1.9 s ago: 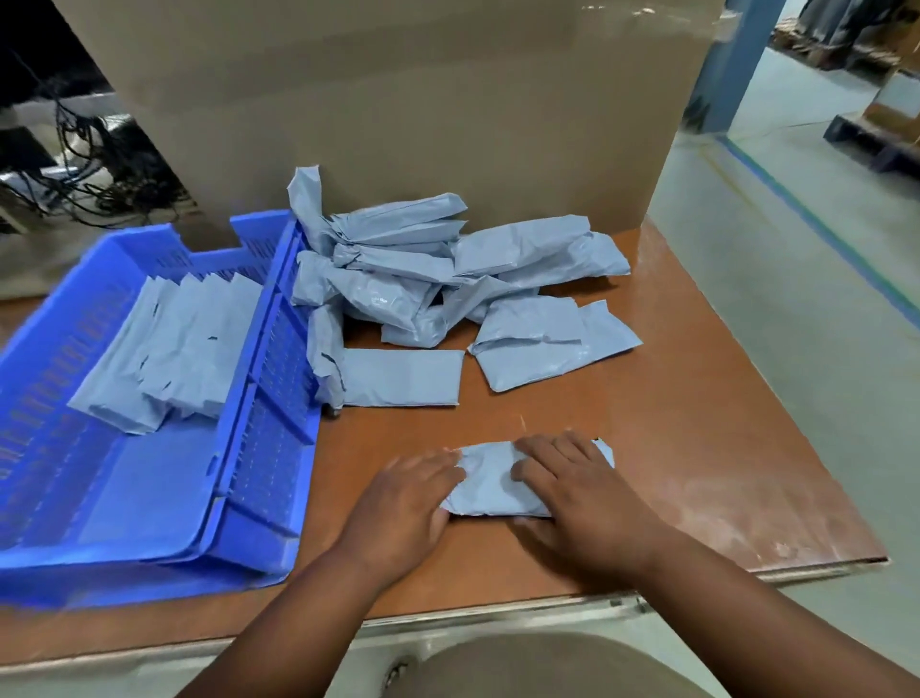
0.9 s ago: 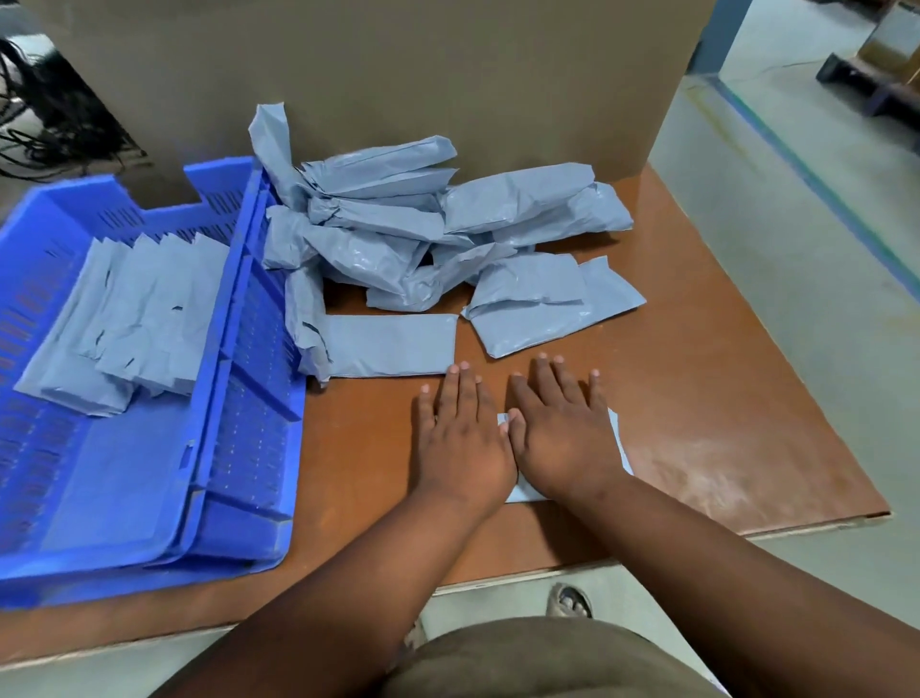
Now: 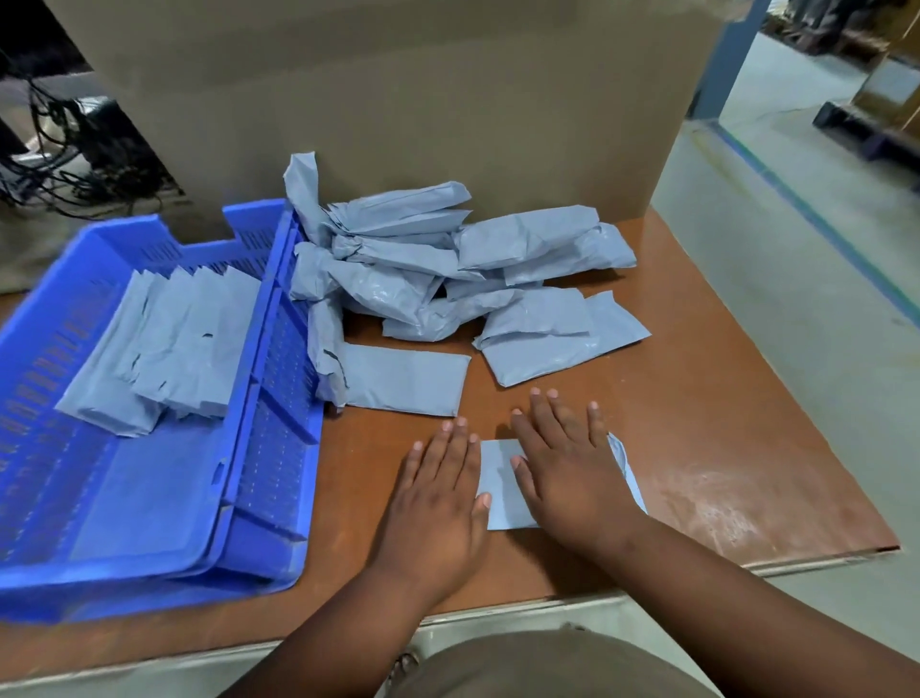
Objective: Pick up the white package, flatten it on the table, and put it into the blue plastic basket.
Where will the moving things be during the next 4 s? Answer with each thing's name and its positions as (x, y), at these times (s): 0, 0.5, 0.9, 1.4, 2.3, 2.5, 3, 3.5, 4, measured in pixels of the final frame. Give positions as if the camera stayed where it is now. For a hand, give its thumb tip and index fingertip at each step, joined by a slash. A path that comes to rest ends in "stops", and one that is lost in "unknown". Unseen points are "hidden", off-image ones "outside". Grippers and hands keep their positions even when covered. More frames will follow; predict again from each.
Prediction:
white plastic package: (513, 484) (526, 483) (552, 484) (566, 488) (526, 485) (527, 485) (528, 479) (541, 480) (550, 482)
left hand: (484, 494)/(474, 436) (509, 497)/(499, 441) (520, 487)/(499, 432) (580, 511)/(580, 449) (488, 529)/(483, 465) (488, 529)/(483, 464) (521, 498)/(515, 440) (525, 474)/(526, 424) (520, 465)/(507, 409)
right hand: (520, 458)/(521, 418) (522, 484)/(527, 434) (586, 465)/(587, 419) (603, 511)/(596, 449) (515, 523)/(504, 464) (515, 520)/(502, 463) (532, 482)/(528, 431) (554, 456)/(549, 411) (601, 441)/(591, 409)

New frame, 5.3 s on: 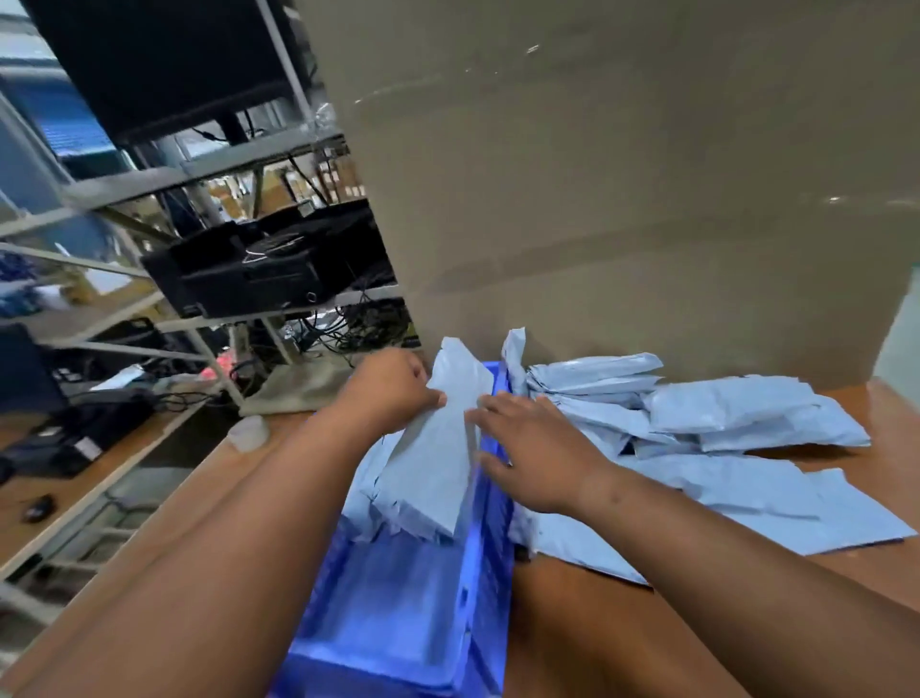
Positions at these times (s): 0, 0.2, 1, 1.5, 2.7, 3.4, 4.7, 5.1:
white plastic package: (443, 439) (414, 455) (459, 486) (449, 482) (440, 469) stops
white plastic package: hidden hidden hidden hidden (786, 524) (813, 656) outside outside
left hand: (439, 401)/(411, 403) (415, 420)/(397, 419) (458, 442)/(456, 442) (448, 448)/(443, 438) (732, 549)/(706, 523) (758, 697)/(731, 661) (713, 654)/(689, 592) (722, 669)/(692, 603)
right hand: (483, 451)/(476, 424) (457, 453)/(455, 443) (460, 472)/(452, 466) (461, 465)/(450, 460) (792, 584)/(784, 580) (800, 664)/(776, 620) (762, 650)/(747, 604) (728, 658)/(719, 601)

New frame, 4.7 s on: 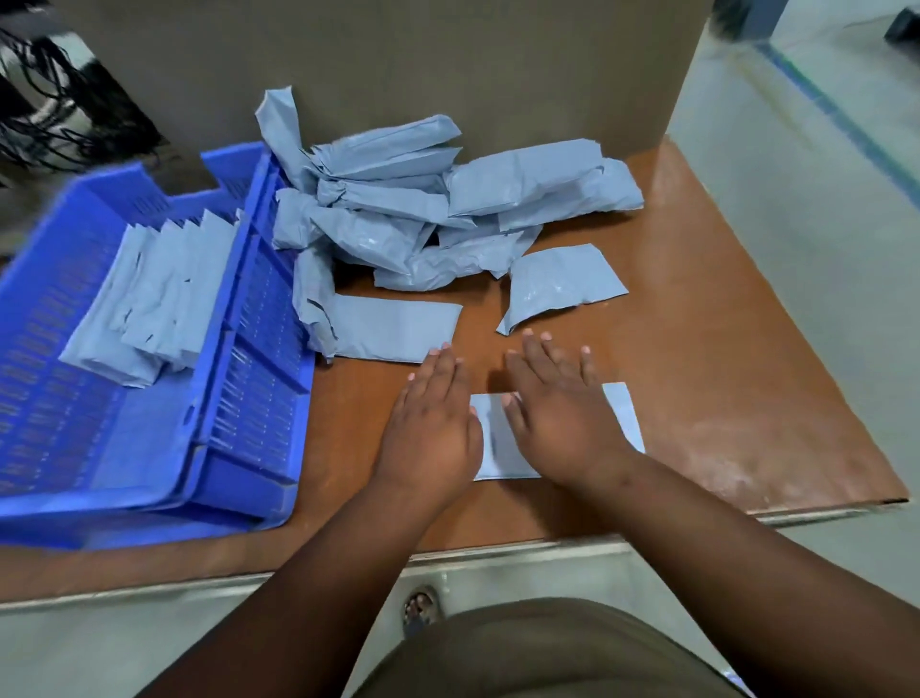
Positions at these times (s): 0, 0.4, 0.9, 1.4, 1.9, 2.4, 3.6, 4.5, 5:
white plastic package: (525, 433) (527, 430) (529, 431) (543, 434) (545, 434) (537, 434) (523, 434) (545, 436) (545, 442)
left hand: (471, 406)/(464, 361) (485, 414)/(472, 369) (485, 410)/(472, 362) (555, 424)/(543, 378) (556, 423)/(543, 377) (546, 491)/(545, 423) (485, 467)/(470, 403) (498, 440)/(473, 381) (531, 428)/(508, 402)
right hand: (511, 393)/(513, 361) (492, 405)/(496, 363) (490, 400)/(495, 357) (564, 420)/(563, 374) (564, 417)/(563, 365) (575, 480)/(562, 418) (499, 456)/(500, 399) (600, 430)/(604, 373) (613, 450)/(591, 410)

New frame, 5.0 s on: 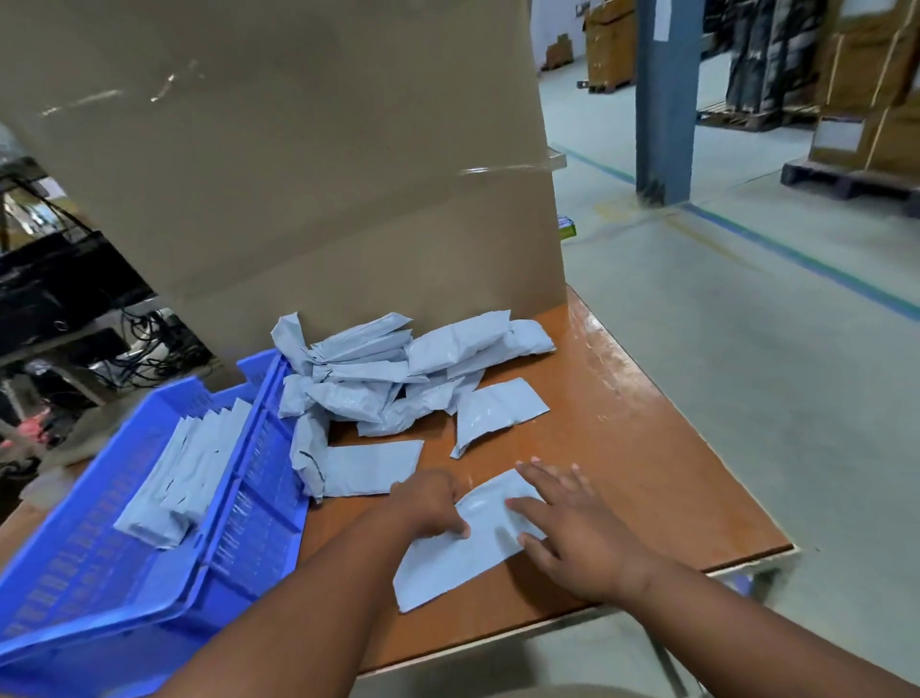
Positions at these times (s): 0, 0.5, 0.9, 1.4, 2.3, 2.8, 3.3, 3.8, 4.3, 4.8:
white plastic package: (474, 537) (356, 477) (172, 405) (222, 444) (257, 460) (221, 455) stops
white plastic package: (497, 409) (497, 409) (497, 409) (497, 409) (497, 409) (497, 409) (497, 409) (497, 428) (521, 499) (520, 516)
left hand: (473, 531)/(452, 511) (366, 446)/(347, 447) (179, 378)/(167, 383) (213, 428)/(218, 423) (254, 450)/(236, 438) (236, 419)/(216, 422) (357, 391)/(347, 394) (483, 460)/(475, 426) (501, 506)/(497, 483) (491, 533)/(486, 532)
right hand: (521, 532)/(509, 504) (382, 470)/(368, 432) (184, 408)/(191, 374) (209, 434)/(236, 427) (226, 448)/(239, 436) (235, 430)/(230, 422) (385, 412)/(393, 403) (492, 462)/(494, 438) (517, 506)/(518, 470) (527, 508)/(529, 485)

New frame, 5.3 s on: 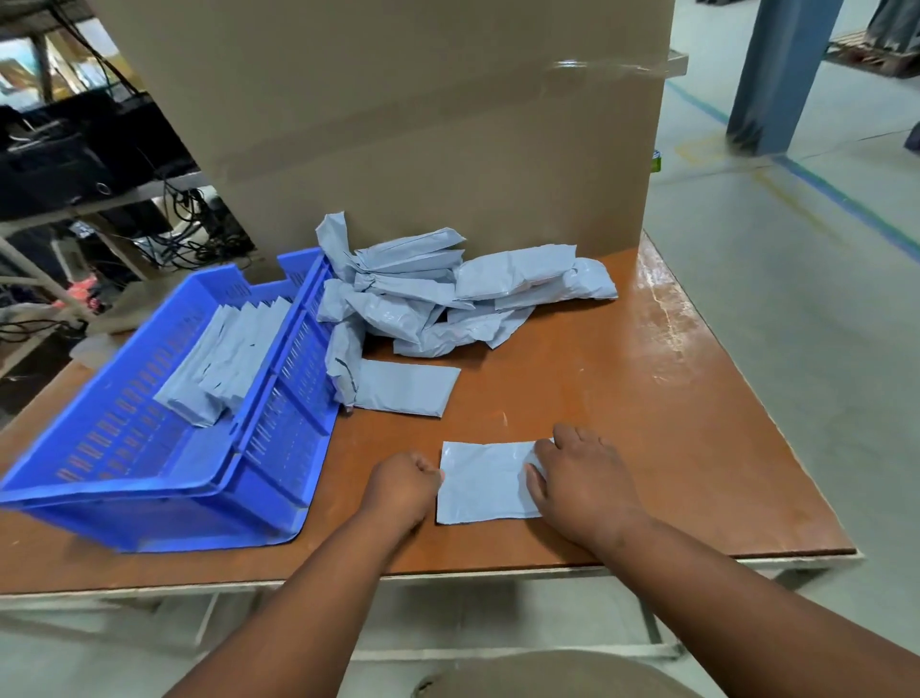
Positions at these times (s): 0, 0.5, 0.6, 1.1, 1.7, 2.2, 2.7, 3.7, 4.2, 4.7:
white plastic package: (510, 479) (530, 478) (527, 480) (532, 478) (514, 480) (527, 479) (530, 479) (519, 479) stops
left hand: (435, 472)/(430, 483) (544, 453)/(537, 419) (542, 456)/(536, 421) (523, 456)/(515, 414) (481, 463)/(467, 423) (532, 510)/(530, 457) (530, 507)/(526, 455) (456, 477)/(439, 433) (480, 479)/(459, 430) (536, 470)/(523, 437)
right hand: (532, 465)/(546, 462) (552, 439)/(557, 404) (549, 439)/(556, 403) (551, 436)/(561, 402) (492, 464)/(494, 427) (554, 510)/(545, 457) (557, 509)/(549, 460) (578, 465)/(583, 418) (580, 460)/(588, 417) (584, 473)/(579, 440)

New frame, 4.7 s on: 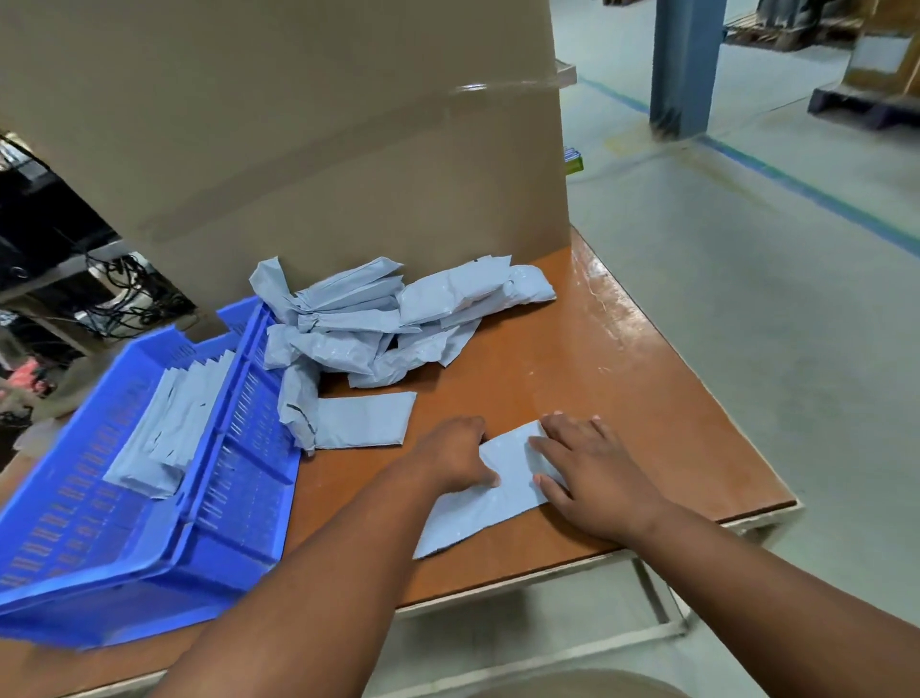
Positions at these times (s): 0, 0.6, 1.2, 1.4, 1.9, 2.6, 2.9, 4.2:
white plastic package: (486, 486) (344, 408) (158, 393) (196, 394) (245, 410) (205, 406) stops
white plastic package: (364, 420) (364, 420) (364, 420) (364, 420) (364, 420) (355, 433) (419, 462) (487, 484)
left hand: (499, 481)/(483, 450) (346, 371)/(322, 372) (140, 361)/(122, 369) (182, 361)/(181, 362) (237, 374)/(232, 368) (286, 364)/(280, 373) (409, 475)/(402, 459) (498, 451)/(485, 420)
right hand: (542, 476)/(535, 443) (386, 414)/(380, 375) (182, 398)/(198, 366) (201, 409)/(220, 387) (207, 407)/(215, 379) (356, 452)/(355, 420) (426, 486)/(417, 451) (510, 436)/(505, 412)

